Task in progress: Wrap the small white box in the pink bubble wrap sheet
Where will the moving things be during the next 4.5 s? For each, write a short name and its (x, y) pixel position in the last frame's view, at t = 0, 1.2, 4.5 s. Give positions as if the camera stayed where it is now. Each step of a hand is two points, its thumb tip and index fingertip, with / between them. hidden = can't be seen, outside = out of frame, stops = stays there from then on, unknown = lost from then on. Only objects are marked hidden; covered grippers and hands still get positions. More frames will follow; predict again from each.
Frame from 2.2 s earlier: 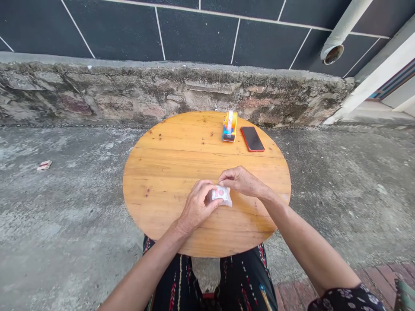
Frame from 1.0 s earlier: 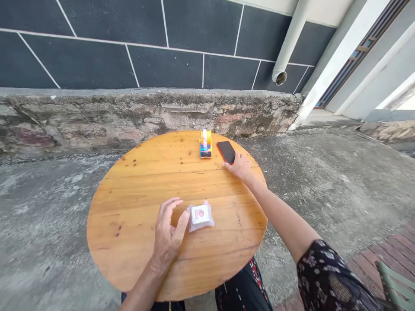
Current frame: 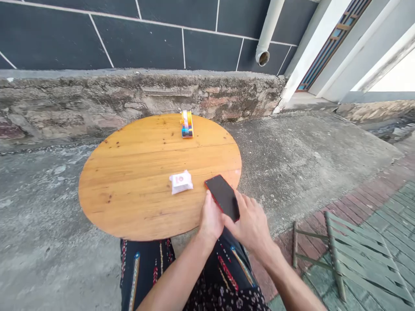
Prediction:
smartphone in red case: (222, 197) (224, 200) (212, 136)
left hand: (211, 189)/(225, 186) (209, 189)/(221, 192) (178, 248)/(186, 241)
right hand: (226, 214)/(233, 192) (246, 221)/(234, 216) (222, 144)/(228, 139)

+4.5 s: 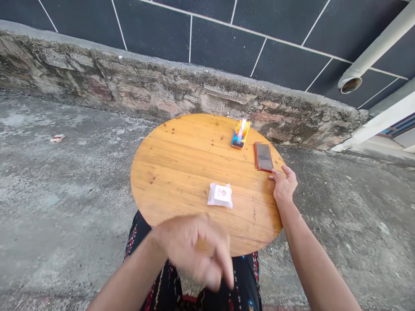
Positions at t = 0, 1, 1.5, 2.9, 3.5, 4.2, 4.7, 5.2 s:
left hand: outside/(234, 303) (211, 201)/(216, 179) (214, 201)/(219, 186) (216, 199)/(223, 178) (217, 196)/(223, 186) stops
right hand: (276, 172)/(283, 168) (263, 177)/(262, 174) (221, 205)/(228, 182) (224, 204)/(236, 180) (229, 201)/(235, 179) (236, 202)/(235, 202) (235, 200)/(235, 198) (236, 200)/(236, 185)

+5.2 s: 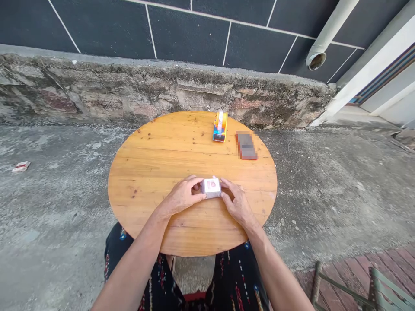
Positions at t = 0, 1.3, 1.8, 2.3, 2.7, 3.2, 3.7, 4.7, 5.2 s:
left hand: (204, 195)/(208, 184) (201, 189)/(212, 170) (202, 190)/(215, 177) (205, 196)/(213, 181) (206, 195)/(210, 171) (207, 195)/(210, 169) (204, 194)/(208, 169) (191, 187)/(200, 173) (201, 183)/(204, 179)
right hand: (223, 194)/(220, 179) (222, 195)/(224, 175) (222, 196)/(226, 174) (217, 200)/(218, 183) (218, 197)/(222, 177) (217, 198)/(222, 175) (215, 195)/(217, 174) (218, 200)/(221, 176) (222, 195)/(221, 179)

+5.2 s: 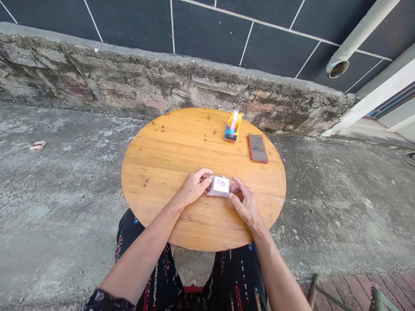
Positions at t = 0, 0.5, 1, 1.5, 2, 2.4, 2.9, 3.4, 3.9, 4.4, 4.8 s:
small white box: (221, 185) (221, 184) (221, 186) (221, 186) (221, 189) (219, 189) (219, 189) (219, 191) (219, 195) stops
left hand: (213, 180)/(214, 176) (214, 180)/(216, 182) (213, 181)/(213, 181) (214, 181)/(213, 182) (210, 183)/(213, 181) (213, 181)/(214, 179) (213, 184)/(215, 182) (221, 194)/(216, 168) (218, 185)/(217, 167) (214, 183)/(213, 188) (208, 175)/(210, 178)
right hand: (231, 194)/(231, 179) (229, 192)/(225, 180) (232, 193)/(229, 195) (232, 194)/(231, 182) (235, 191)/(233, 183) (225, 190)/(224, 183) (225, 176)/(224, 179) (228, 168)/(227, 171) (233, 158)/(233, 161) (230, 151)/(230, 154) (232, 140)/(232, 143)

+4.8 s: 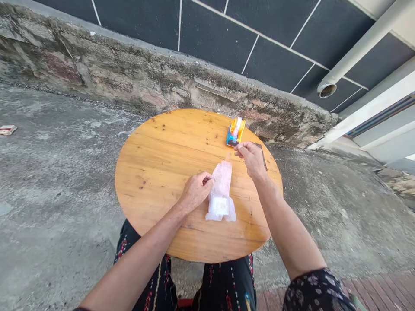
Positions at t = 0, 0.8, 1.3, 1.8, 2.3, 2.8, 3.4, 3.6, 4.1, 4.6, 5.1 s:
small white box: (220, 206) (220, 206) (220, 206) (220, 206) (220, 206) (220, 206) (220, 206) (220, 206) (220, 206) (255, 189) (265, 190)
pink bubble wrap sheet: (221, 192) (227, 192) (226, 189) (227, 190) (221, 189) (221, 181) (222, 186) (221, 198) (217, 197) stops
left hand: (212, 181)/(213, 184) (211, 178)/(210, 183) (213, 176)/(211, 176) (230, 192)/(221, 185) (199, 176)/(195, 182) (199, 169)/(196, 174) (195, 179)/(198, 169) (195, 179)/(198, 169) (195, 180)/(196, 165) stops
right hand: (239, 147)/(238, 150) (246, 175)/(247, 183) (238, 184)/(235, 181) (240, 185)/(237, 179) (243, 186)/(239, 182) (248, 178)/(245, 173) (233, 217)/(228, 203) (229, 276)/(225, 263) (234, 212)/(236, 189) (253, 194)/(258, 177) (239, 217)/(235, 204)

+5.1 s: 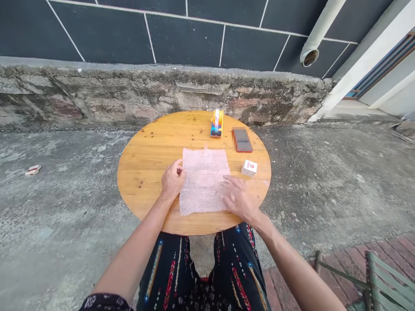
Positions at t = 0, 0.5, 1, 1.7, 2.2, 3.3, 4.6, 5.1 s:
left hand: (183, 171)/(182, 161) (199, 179)/(203, 169) (202, 198)/(203, 174) (201, 198)/(199, 171) (198, 195)/(200, 174) (202, 286)/(203, 281) (196, 292)/(196, 282) (197, 288)/(199, 281)
right hand: (225, 194)/(221, 183) (221, 188)/(215, 178) (225, 190)/(225, 178) (217, 191)/(215, 180) (249, 213)/(244, 207) (213, 279)/(213, 275) (217, 272)/(213, 268) (218, 277)/(215, 271)

